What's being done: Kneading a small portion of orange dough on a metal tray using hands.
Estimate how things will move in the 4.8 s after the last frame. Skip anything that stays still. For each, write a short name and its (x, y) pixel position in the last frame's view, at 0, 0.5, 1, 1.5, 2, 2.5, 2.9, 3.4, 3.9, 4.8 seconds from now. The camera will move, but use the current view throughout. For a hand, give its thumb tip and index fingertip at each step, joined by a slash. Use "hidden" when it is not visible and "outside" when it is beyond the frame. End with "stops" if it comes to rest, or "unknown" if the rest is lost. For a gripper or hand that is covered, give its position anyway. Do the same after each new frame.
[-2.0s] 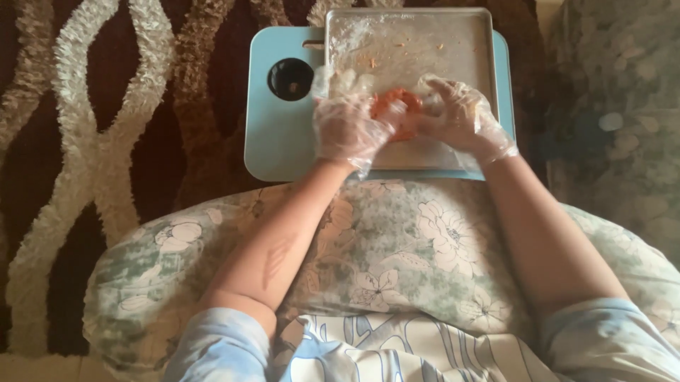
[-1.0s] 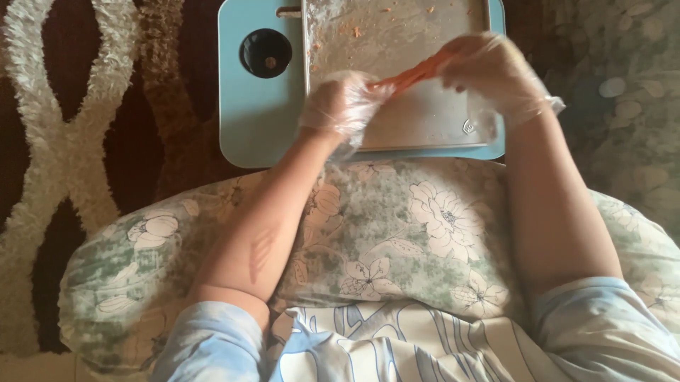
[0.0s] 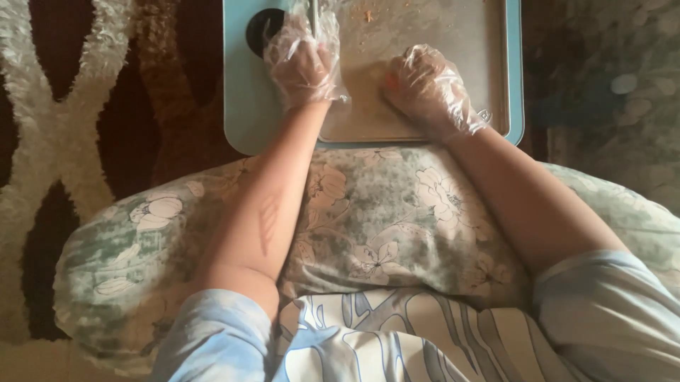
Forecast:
orange dough: (395, 81) outside outside outside outside (219, 1) (279, 13) (231, 24) (227, 15) outside
metal tray: (412, 51) (420, 51) (417, 54) (427, 57) (412, 57) stops
left hand: (316, 37)/(311, 41) (341, 38)/(326, 15) (335, 44)/(330, 39) (345, 61)/(344, 61) (337, 33)/(322, 12) (339, 41)/(329, 30) (343, 45)/(325, 23) (341, 57)/(333, 41) (306, 40)/(304, 33) (342, 54)/(326, 31)
right hand: (398, 75)/(404, 66) outside unknown

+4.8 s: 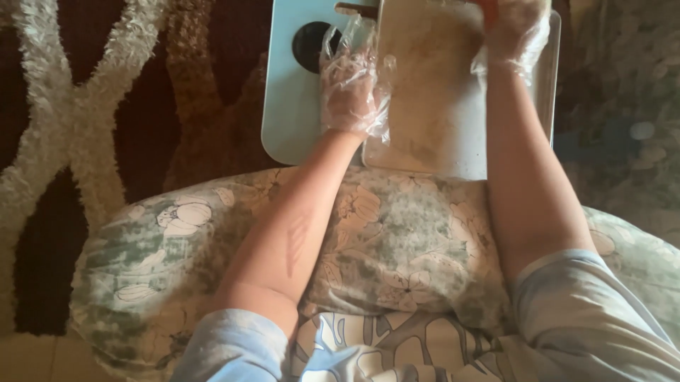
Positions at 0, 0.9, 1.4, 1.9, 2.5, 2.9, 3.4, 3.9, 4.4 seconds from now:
orange dough: (488, 11) hidden hidden (499, 146) (499, 146) (499, 146) (499, 146) (499, 146) (462, 137)
left hand: (387, 69)/(372, 44) (387, 62)/(378, 36) (392, 54)/(375, 17) (389, 52)/(374, 15) (385, 58)/(371, 31) (373, 71)/(365, 45) (362, 79)/(361, 59) (376, 66)/(361, 57) (374, 76)/(365, 43)
right hand: outside (450, 59)/(466, 43) unknown

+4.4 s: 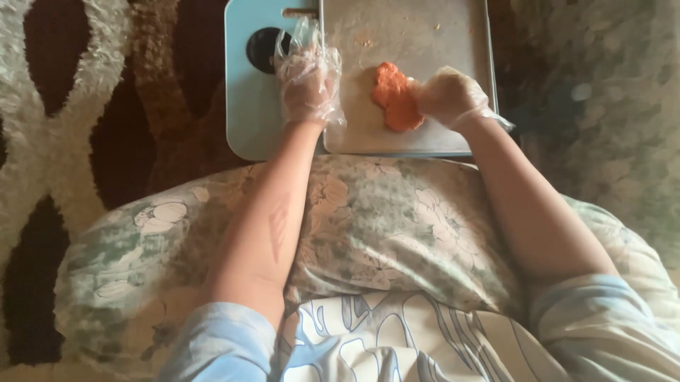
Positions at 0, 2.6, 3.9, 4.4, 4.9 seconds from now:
orange dough: (396, 98) (387, 108) (381, 129) (403, 82) (403, 94)
metal tray: (407, 67) (416, 71) (399, 94) (424, 58) (429, 55)
left hand: (330, 66)/(317, 36) (331, 63)/(322, 44) (321, 89)/(313, 70) (320, 95)/(315, 74) (381, 79)/(380, 51)
right hand: (419, 89)/(426, 83) (391, 54)/(406, 75) (383, 75)/(355, 110) (494, 121)/(495, 134) (388, 79)/(402, 96)

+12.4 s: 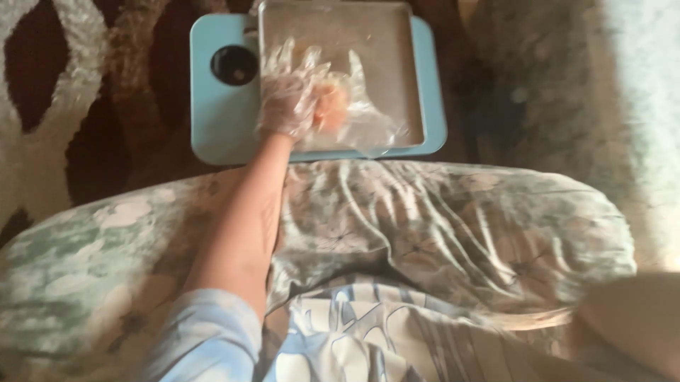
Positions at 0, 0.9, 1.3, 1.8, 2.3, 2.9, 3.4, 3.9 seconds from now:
left hand: (325, 86)/(320, 54) (344, 80)/(322, 25) (377, 165)/(347, 120) (344, 159)/(337, 137) (342, 160)/(342, 146) (373, 181)/(367, 173) (371, 148)/(363, 145) (376, 144)/(368, 150)

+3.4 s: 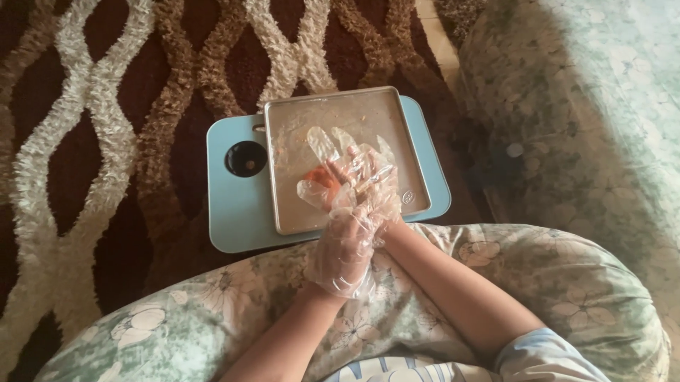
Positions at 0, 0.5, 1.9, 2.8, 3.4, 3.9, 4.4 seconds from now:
orange dough: (322, 183) (322, 183) (322, 183) (361, 170) (367, 177) (345, 189) (350, 187)
metal tray: (345, 156) (345, 156) (345, 156) (359, 159) (362, 157) stops
left hand: (363, 217)/(355, 215) (368, 211)/(362, 217) (340, 230)/(353, 219) (322, 184)/(291, 149) (322, 182)/(294, 152) (319, 181)/(293, 150) (312, 185)/(294, 152)
right hand: (325, 208)/(320, 173) (321, 208)/(304, 188) (341, 172)/(356, 135) (352, 163)/(352, 170) (374, 171)/(376, 160) (345, 185)/(340, 188) (355, 179)/(358, 168)

